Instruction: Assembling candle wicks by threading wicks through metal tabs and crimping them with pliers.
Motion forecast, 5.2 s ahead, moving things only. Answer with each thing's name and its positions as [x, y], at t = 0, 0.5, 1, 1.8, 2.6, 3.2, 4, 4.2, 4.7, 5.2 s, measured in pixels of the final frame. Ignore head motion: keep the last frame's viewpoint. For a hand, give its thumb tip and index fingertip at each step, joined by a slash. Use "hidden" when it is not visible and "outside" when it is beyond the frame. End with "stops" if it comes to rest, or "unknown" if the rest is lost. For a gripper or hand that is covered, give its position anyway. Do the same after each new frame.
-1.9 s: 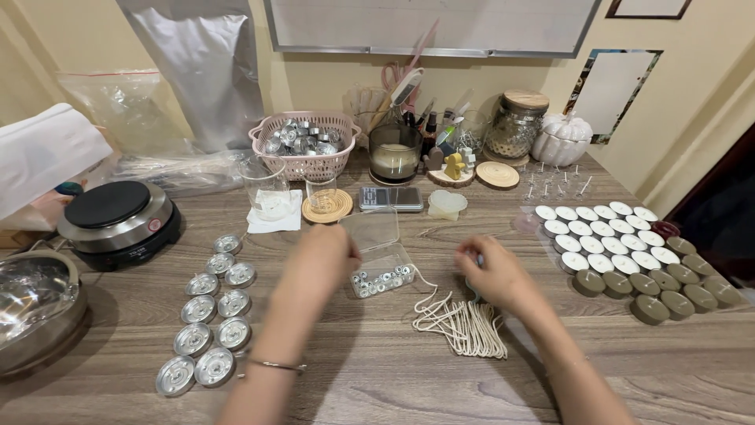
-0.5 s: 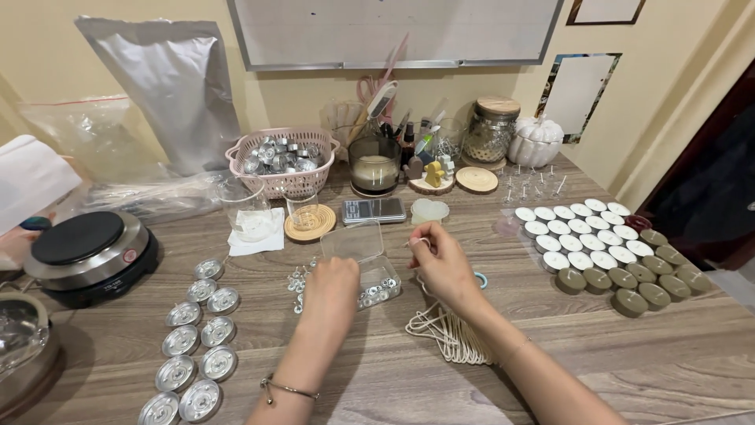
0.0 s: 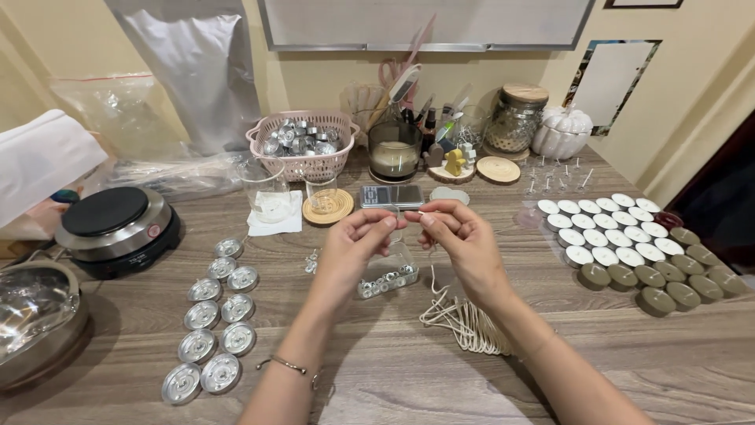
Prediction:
blue-handled pliers: hidden hidden hidden hidden hidden hidden [464, 259] [465, 256] [408, 261] [374, 259]
small metal wick tab: [396, 214] [398, 215] [409, 225] [409, 231] [410, 231] [413, 231] [405, 228] [405, 227] [378, 210] [386, 211]
left hand: [392, 222]/[398, 219] [387, 218]/[399, 206] [400, 226]/[412, 215] [405, 238]/[411, 221] [404, 238]/[411, 221] [413, 242]/[412, 228] [400, 232]/[403, 227] [399, 232]/[403, 227] [375, 218]/[379, 212] [379, 218]/[383, 211]
right hand: [428, 218]/[423, 208] [428, 224]/[426, 219] [417, 231]/[414, 223] [420, 238]/[405, 233] [418, 235]/[408, 234] [424, 234]/[418, 228] [476, 275]/[487, 267] [478, 273]/[488, 257] [438, 259]/[413, 237] [412, 265]/[389, 262]

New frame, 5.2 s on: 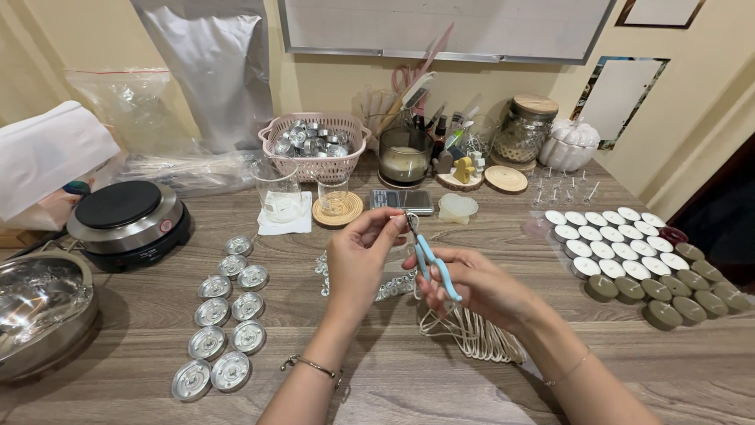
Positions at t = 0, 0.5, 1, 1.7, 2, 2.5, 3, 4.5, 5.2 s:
blue-handled pliers: [429, 257] [433, 259] [456, 244] [499, 254] [499, 254] [499, 254] [499, 254] [499, 254] hidden
small metal wick tab: hidden hidden hidden hidden hidden hidden [413, 251] [429, 252] [432, 247]
left hand: [399, 221]/[402, 214] [406, 226]/[409, 217] [359, 212]/[359, 212] [306, 266]/[305, 257] [353, 258]/[348, 254] [389, 270]/[392, 271] [409, 251]/[410, 251] [425, 253]/[428, 246] [429, 252]/[433, 242]
right hand: [431, 268]/[406, 264] [435, 270]/[412, 266] [457, 257]/[452, 241] [465, 256]/[465, 256] [423, 272]/[423, 273] [428, 262]/[422, 258] [422, 265]/[419, 258] [431, 256]/[426, 252] [437, 253]/[433, 246]

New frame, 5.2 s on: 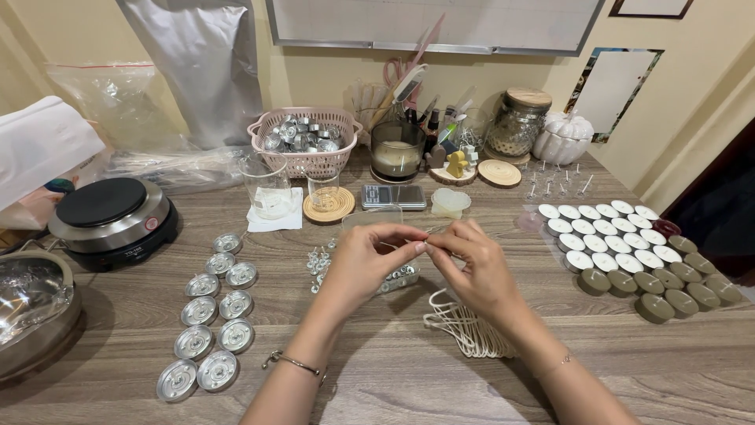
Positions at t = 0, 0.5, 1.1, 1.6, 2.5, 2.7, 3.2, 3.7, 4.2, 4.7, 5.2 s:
small metal wick tab: [425, 243] [432, 240] [433, 235] [433, 232] [436, 236] [437, 238] [434, 233] [437, 232] [435, 233] [428, 232] [425, 237]
left hand: [422, 249]/[425, 238] [429, 246]/[434, 230] [429, 242]/[434, 226] [429, 238]/[434, 220] [433, 245]/[436, 228] [434, 246]/[436, 231] [431, 239]/[435, 226] [434, 242]/[436, 229] [434, 243]/[438, 226] [422, 238]/[425, 226] [419, 240]/[423, 236]
right hand: [430, 249]/[426, 243] [433, 246]/[427, 243] [439, 240]/[431, 236] [440, 237]/[429, 238] [440, 241]/[434, 231] [438, 243]/[430, 236] [441, 238]/[430, 233] [443, 239]/[437, 230] [442, 238]/[434, 238] [437, 238]/[429, 232] [430, 246]/[427, 231]

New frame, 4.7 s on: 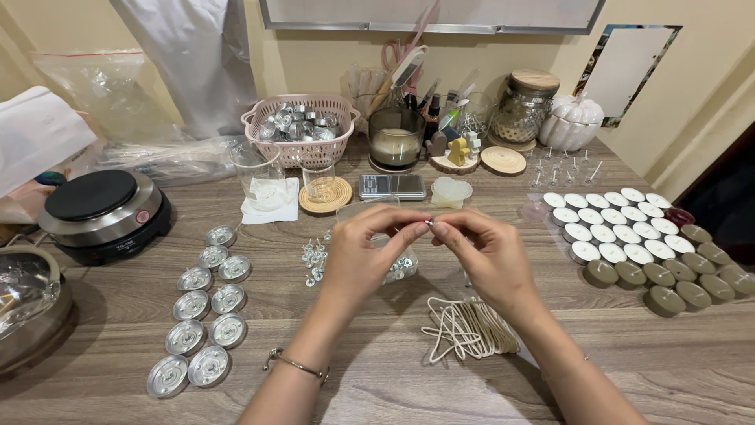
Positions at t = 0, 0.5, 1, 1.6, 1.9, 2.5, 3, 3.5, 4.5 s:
blue-handled pliers: hidden hidden hidden hidden hidden hidden hidden [487, 257] [489, 242]
small metal wick tab: [429, 222] [427, 228] [426, 229] [433, 227] [430, 226] [428, 229] [427, 229] [412, 219] [414, 218]
left hand: [422, 229]/[426, 216] [420, 231]/[425, 226] [425, 231]/[424, 228] [429, 238]/[432, 222] [422, 231]/[425, 221] [422, 233]/[424, 222] [421, 236]/[421, 228] [409, 224]/[408, 219] [407, 223]/[408, 219]
right hand: [439, 229]/[431, 222] [432, 237]/[429, 221] [431, 235]/[431, 220] [442, 233]/[435, 220] [441, 232]/[433, 221] [439, 235]/[429, 221] [439, 235]/[426, 227] [503, 263]/[514, 250] [493, 265]/[502, 251]

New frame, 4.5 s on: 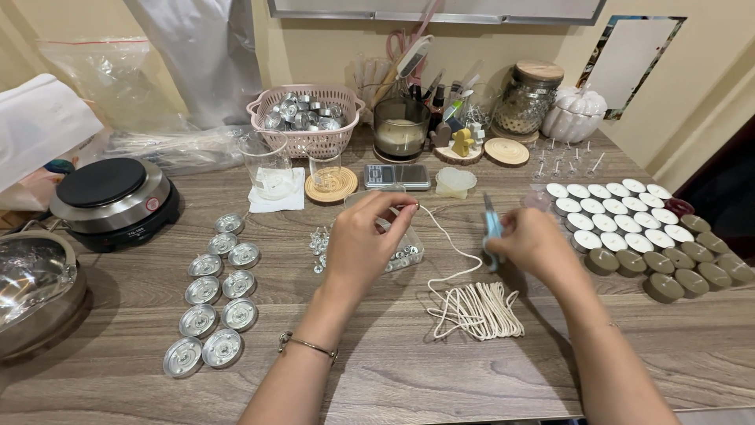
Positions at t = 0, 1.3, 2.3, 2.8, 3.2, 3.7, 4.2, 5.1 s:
blue-handled pliers: [492, 230] [436, 238] [486, 246] [487, 229] [487, 229] hidden hidden hidden
small metal wick tab: hidden hidden hidden hidden hidden [421, 210] [429, 214] [436, 224]
left hand: [412, 210]/[413, 207] [409, 204]/[409, 197] [295, 247]/[297, 244] [364, 237]/[365, 235] [407, 247]/[397, 245] [415, 208]/[418, 203] [425, 223]/[428, 210] [433, 230]/[437, 219]
right hand: [495, 253]/[505, 240] [438, 248]/[411, 238] [483, 251]/[492, 248] [475, 243]/[479, 249] [440, 256]/[464, 270] [433, 228]/[427, 223] [438, 224]/[435, 217] [443, 231]/[445, 197]

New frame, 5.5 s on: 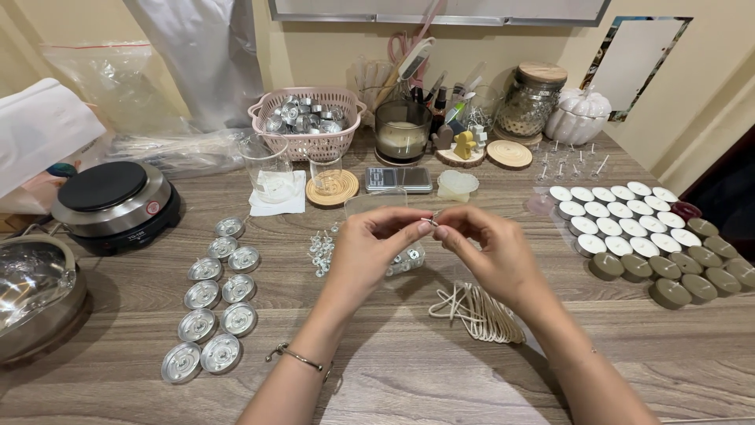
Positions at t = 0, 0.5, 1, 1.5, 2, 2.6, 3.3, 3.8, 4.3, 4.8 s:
blue-handled pliers: hidden hidden [484, 248] [500, 237] [431, 250] [427, 251] [464, 220] [483, 221] [493, 253] hidden
small metal wick tab: [432, 222] [432, 223] [420, 221] [418, 221] [399, 202] [406, 208] hidden hidden hidden hidden
left hand: [425, 227]/[430, 214] [428, 231]/[430, 220] [412, 227]/[417, 219] [411, 227]/[414, 224] [394, 210]/[395, 203] [400, 215]/[401, 207] [334, 213]/[333, 213] [290, 246]/[293, 244] [387, 249]/[387, 244] [388, 254]/[390, 251]
right hand: [438, 234]/[436, 222] [438, 230]/[436, 224] [483, 247]/[491, 240] [499, 256]/[511, 250] [432, 269]/[408, 261] [427, 259]/[405, 256] [453, 236]/[458, 212] [479, 233]/[496, 214] [491, 259]/[492, 251] [450, 238]/[450, 244]

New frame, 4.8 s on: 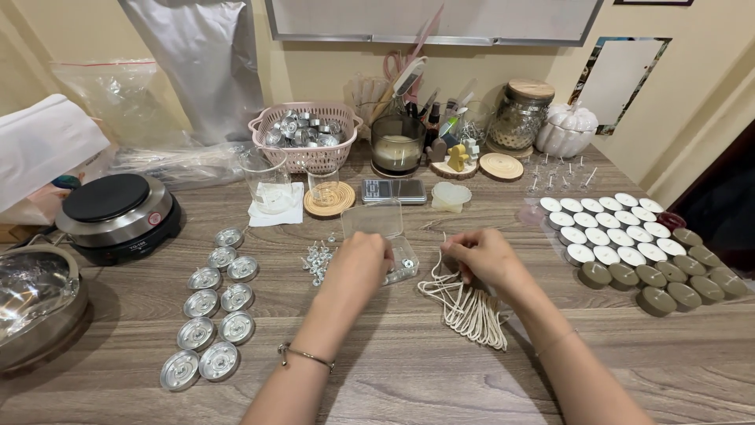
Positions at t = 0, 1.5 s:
left hand: [385, 263]/[387, 260] [394, 218]/[405, 214]
right hand: [445, 248]/[445, 254] [453, 224]/[446, 225]

